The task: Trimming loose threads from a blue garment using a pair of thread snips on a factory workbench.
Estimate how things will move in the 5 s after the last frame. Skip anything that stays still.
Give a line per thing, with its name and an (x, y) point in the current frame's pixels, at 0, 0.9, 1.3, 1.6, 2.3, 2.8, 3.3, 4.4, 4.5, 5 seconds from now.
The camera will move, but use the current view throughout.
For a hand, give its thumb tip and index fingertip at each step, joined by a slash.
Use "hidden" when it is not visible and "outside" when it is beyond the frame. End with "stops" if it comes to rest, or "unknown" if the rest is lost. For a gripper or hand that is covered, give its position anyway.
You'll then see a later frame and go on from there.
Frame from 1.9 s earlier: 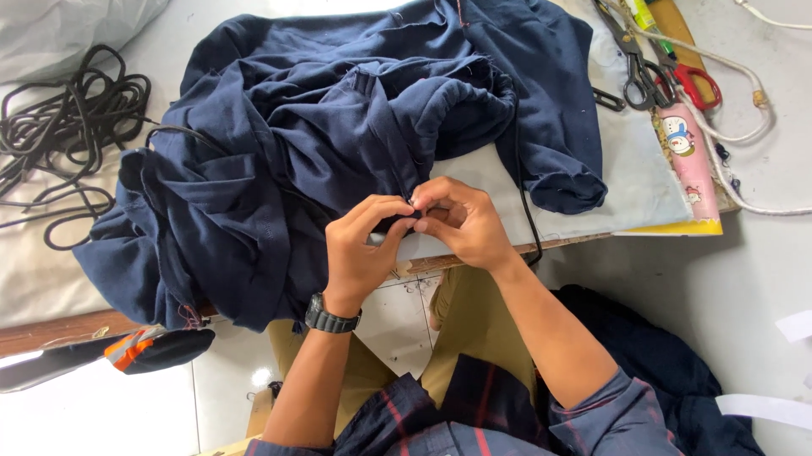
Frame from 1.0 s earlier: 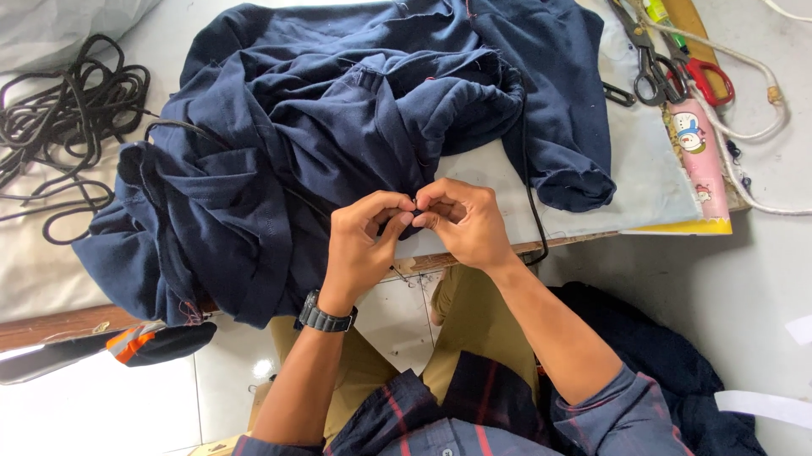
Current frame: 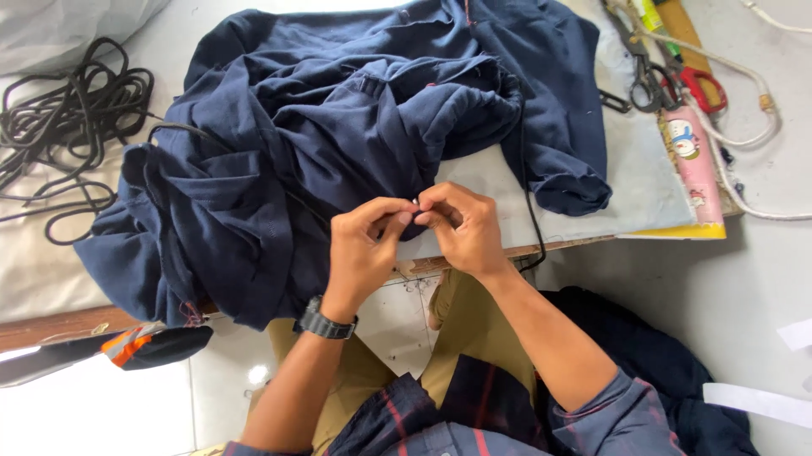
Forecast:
black drawstring with metal tips: (529, 203) (531, 207) (532, 206) (531, 207) (533, 138) (534, 209) stops
left hand: (408, 211)/(417, 206) (394, 193)/(386, 203) (372, 185)/(359, 198) (318, 174)/(308, 191) (371, 203)/(355, 219) (404, 214)/(394, 231) (414, 228)/(405, 243) (408, 220)/(413, 225) (407, 223)/(411, 230) (408, 232)/(411, 233)
right hand: (415, 208)/(420, 211) (413, 219)/(414, 218) (412, 215)/(419, 231) (413, 215)/(431, 233) (421, 204)/(424, 183) (380, 238)/(400, 234) (386, 252)/(412, 255) (416, 233)/(425, 229) (410, 239)/(419, 229) (416, 237)/(423, 235)

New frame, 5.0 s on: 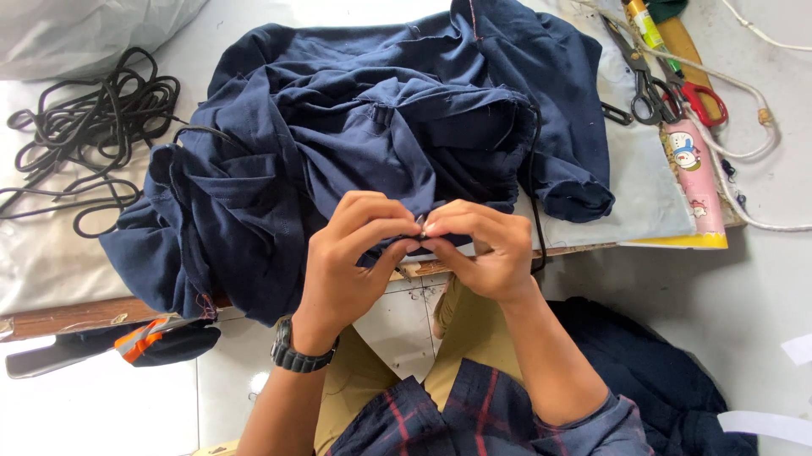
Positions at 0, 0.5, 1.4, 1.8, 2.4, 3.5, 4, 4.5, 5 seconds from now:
left hand: (415, 230)/(418, 230) (412, 236)/(430, 246) (418, 248)/(433, 260) (427, 244)/(427, 244) (413, 245)/(405, 255) (435, 252)/(417, 266) (433, 254)/(417, 262) (430, 258)/(417, 271) (441, 266)/(427, 283)
right hand: (422, 235)/(429, 234) (417, 252)/(430, 254) (426, 248)/(432, 255) (418, 254)/(432, 258) (426, 263)/(427, 254) (426, 253)/(442, 264) (425, 254)/(441, 261) (431, 282)/(441, 267) (421, 284)/(444, 285)

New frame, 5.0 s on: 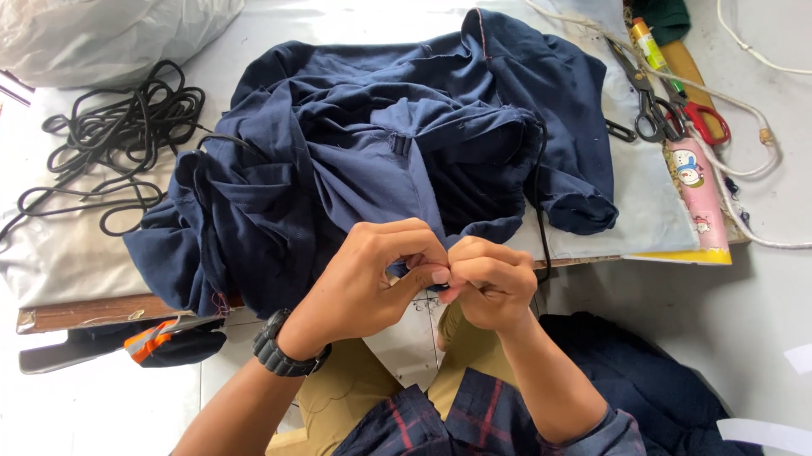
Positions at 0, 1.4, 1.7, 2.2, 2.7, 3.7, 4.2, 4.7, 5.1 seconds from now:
black drawstring with metal tips: (542, 223) (536, 227) (537, 227) (538, 233) (542, 233) (546, 235) (548, 230) (542, 201) (544, 222)
left hand: (449, 269)/(434, 285) (443, 290)/(446, 303) (418, 271)/(422, 268) (421, 278)/(421, 285) (428, 284)/(421, 292) (444, 291)/(434, 299) (440, 278)/(433, 288) (448, 284)/(449, 276) (450, 282)/(455, 288)
right hand: (429, 287)/(451, 290) (420, 268)/(427, 290) (421, 270)/(432, 266) (422, 269)/(414, 257) (415, 274)/(415, 282) (432, 280)/(433, 286) (436, 260)/(434, 284) (439, 258)/(445, 269) (439, 265)/(442, 277)

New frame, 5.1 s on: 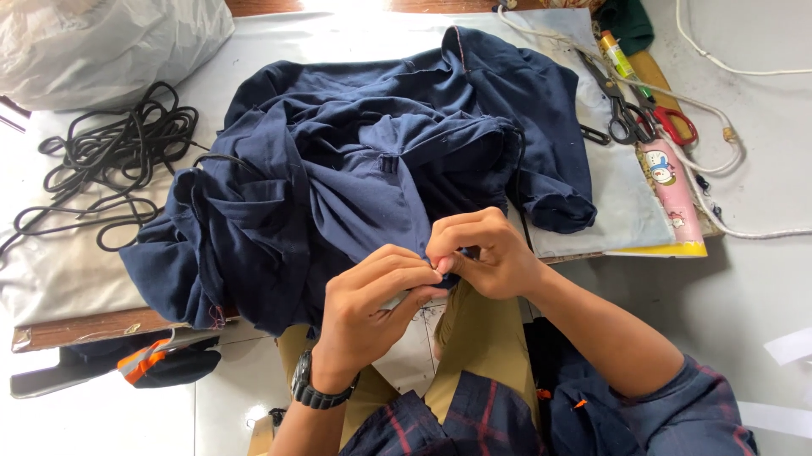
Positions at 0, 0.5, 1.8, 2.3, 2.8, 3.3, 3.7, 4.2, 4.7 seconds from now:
left hand: (437, 275)/(443, 281) (435, 283)/(440, 294) (438, 289)/(432, 294) (445, 297)/(437, 299) (431, 270)/(434, 269) (430, 266)/(439, 267) (431, 270)/(438, 273) (435, 274)/(439, 258) (444, 280)/(432, 279)
right hand: (427, 261)/(431, 274) (423, 264)/(431, 277) (446, 280)/(451, 295) (448, 285)/(454, 303) (439, 261)/(445, 274) (443, 249)/(456, 273) (442, 258)/(464, 281) (442, 251)/(473, 274) (431, 259)/(456, 286)

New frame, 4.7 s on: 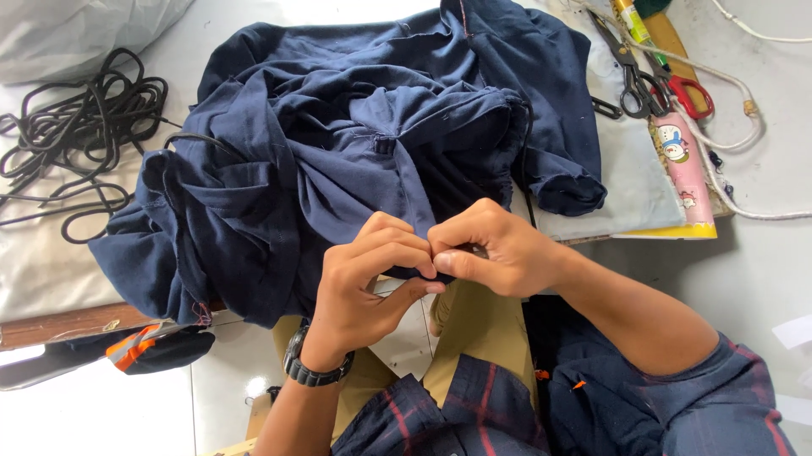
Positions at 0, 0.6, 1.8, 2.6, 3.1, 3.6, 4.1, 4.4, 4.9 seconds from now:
navy blue hoodie: (383, 148) (384, 147) (382, 143) (390, 169) (394, 162) (390, 173) (399, 190) stops
black drawstring with metal tips: (528, 194) (443, 228) hidden (150, 257) (168, 272) (209, 307) stops
left hand: (449, 278)/(435, 277) (442, 254)/(430, 244) (428, 243)/(437, 252) outside unknown
right hand: (433, 253)/(461, 281) (446, 210)/(468, 241) (411, 207)/(409, 159) (515, 167)/(507, 161) (532, 155)/(521, 139) (466, 269)/(443, 243) (584, 220)/(592, 217) (530, 274)/(515, 224) (501, 320)/(512, 303)

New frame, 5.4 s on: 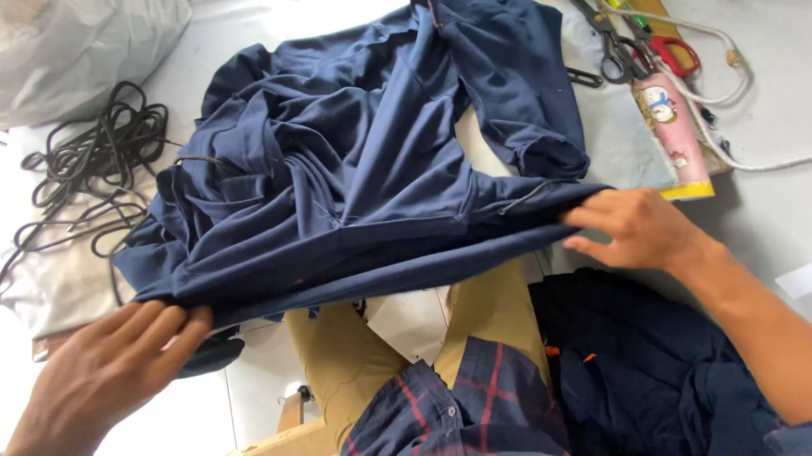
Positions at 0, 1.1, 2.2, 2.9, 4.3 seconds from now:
navy blue hoodie: (381, 177) (378, 182) (386, 182) (374, 194) (378, 198)
black drawstring with metal tips: (520, 200) (255, 300) (297, 307) (185, 235) (185, 235)
left hand: (188, 332)/(195, 320) (411, 356)/(404, 360) (451, 374)/(424, 399) (225, 311)/(192, 367) (249, 360)/(268, 360)
right hand: (569, 238)/(570, 219) (324, 356)/(338, 325) (205, 222)/(201, 234) (452, 335)/(450, 319) (519, 254)/(514, 210)

